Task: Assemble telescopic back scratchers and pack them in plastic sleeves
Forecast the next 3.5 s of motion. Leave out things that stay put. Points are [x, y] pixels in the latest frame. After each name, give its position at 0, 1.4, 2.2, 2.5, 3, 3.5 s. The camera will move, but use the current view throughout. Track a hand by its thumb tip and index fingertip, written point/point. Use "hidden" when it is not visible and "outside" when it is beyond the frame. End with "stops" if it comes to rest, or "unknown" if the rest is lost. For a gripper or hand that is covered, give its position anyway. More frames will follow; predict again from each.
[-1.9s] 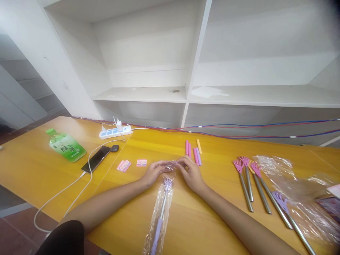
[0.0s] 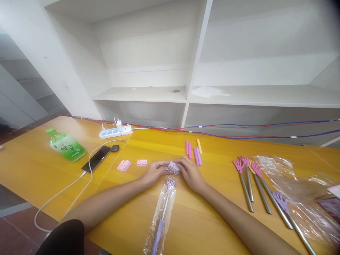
purple back scratcher in clear plastic sleeve: [163, 212] [160, 211] [161, 210] [160, 210] [160, 210] [156, 211]
left hand: [170, 168]/[174, 163] [171, 172]/[173, 159] [175, 174]/[176, 174] [174, 171]/[176, 173] [172, 170]/[174, 170] [172, 168]/[171, 171]
right hand: [178, 164]/[174, 163] [173, 171]/[169, 167] [178, 165]/[175, 165] [175, 169]/[174, 169] [173, 170]/[171, 169] [172, 174]/[171, 174]

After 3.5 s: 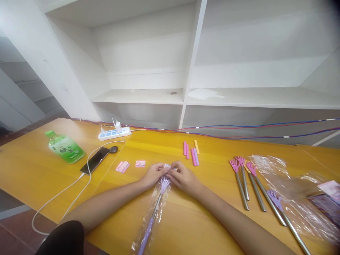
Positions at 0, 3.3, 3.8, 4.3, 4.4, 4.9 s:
pink telescopic back scratcher: [266, 195] [266, 195] [260, 195] [220, 159] [207, 160] [206, 167]

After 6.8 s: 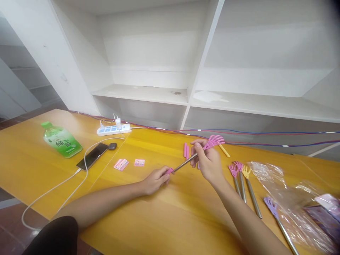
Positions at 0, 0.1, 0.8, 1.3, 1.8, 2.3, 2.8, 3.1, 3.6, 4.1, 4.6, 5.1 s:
pink telescopic back scratcher: [195, 155] [196, 155] [193, 157] [192, 160] [191, 161] [190, 160] [186, 163] [186, 162] [192, 173] [190, 173] [185, 174] [175, 175]
pink handle grip: [166, 174] [167, 174] [163, 176] [162, 177] [161, 176] [162, 177] [160, 179] stops
left hand: [171, 174]/[173, 177] [171, 174]/[173, 177] [173, 177]/[164, 180] [173, 178]/[161, 181] [172, 176]/[161, 180] [172, 177]/[162, 181] [172, 178]/[160, 183] [172, 179]/[161, 183] [174, 183]/[162, 186] stops
right hand: [194, 143]/[191, 145] [195, 143]/[192, 146] [191, 146]/[188, 153] [188, 150]/[184, 159] [187, 150]/[184, 160] [186, 150]/[183, 161] [180, 156]/[179, 166] [209, 146]/[204, 138] [206, 151]/[202, 161] [197, 155]/[199, 166] [189, 157]/[192, 167] [177, 162]/[180, 170]

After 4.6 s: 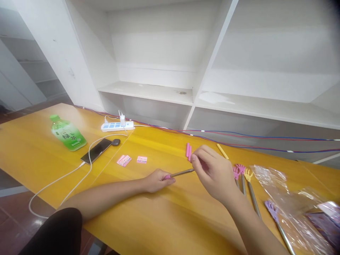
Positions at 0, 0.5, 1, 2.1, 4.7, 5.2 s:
pink telescopic back scratcher: [191, 171] [182, 172] [182, 169] [194, 154] [246, 134] [247, 136]
pink handle grip: [164, 178] [163, 178] [164, 176] [168, 146] [123, 109] [126, 110]
left hand: [176, 180]/[164, 182] [176, 179]/[163, 182] [176, 178]/[163, 181] [185, 151]/[180, 153] [123, 102]/[116, 113] [127, 104]/[118, 114]
right hand: [194, 155]/[196, 165] [180, 160]/[183, 168] [181, 158]/[184, 164] [202, 155]/[206, 161] unknown

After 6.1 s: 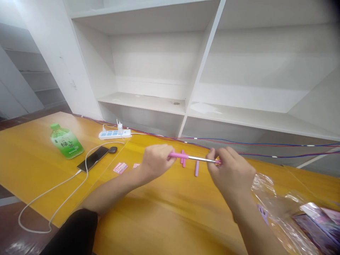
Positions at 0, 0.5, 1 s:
left hand: [170, 150]/[166, 157] [175, 154]/[169, 161] [185, 162]/[170, 162]
right hand: [217, 150]/[220, 159] [218, 153]/[223, 163] [218, 154]/[227, 168]

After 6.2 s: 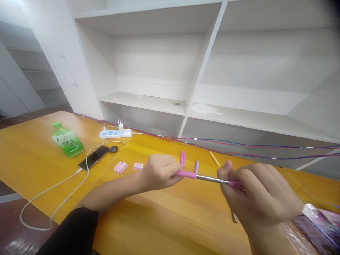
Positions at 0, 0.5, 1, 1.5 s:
pink telescopic back scratcher: [206, 178] [192, 170] [191, 168] [192, 162]
pink handle grip: [184, 174] [176, 166] [176, 165] [177, 156]
left hand: [185, 170]/[175, 174] [179, 162]/[167, 166] [183, 170]/[172, 164] [180, 157]/[174, 156]
right hand: [226, 166]/[240, 190] [206, 161]/[217, 177] [199, 163]/[209, 176] [201, 161]/[210, 173]

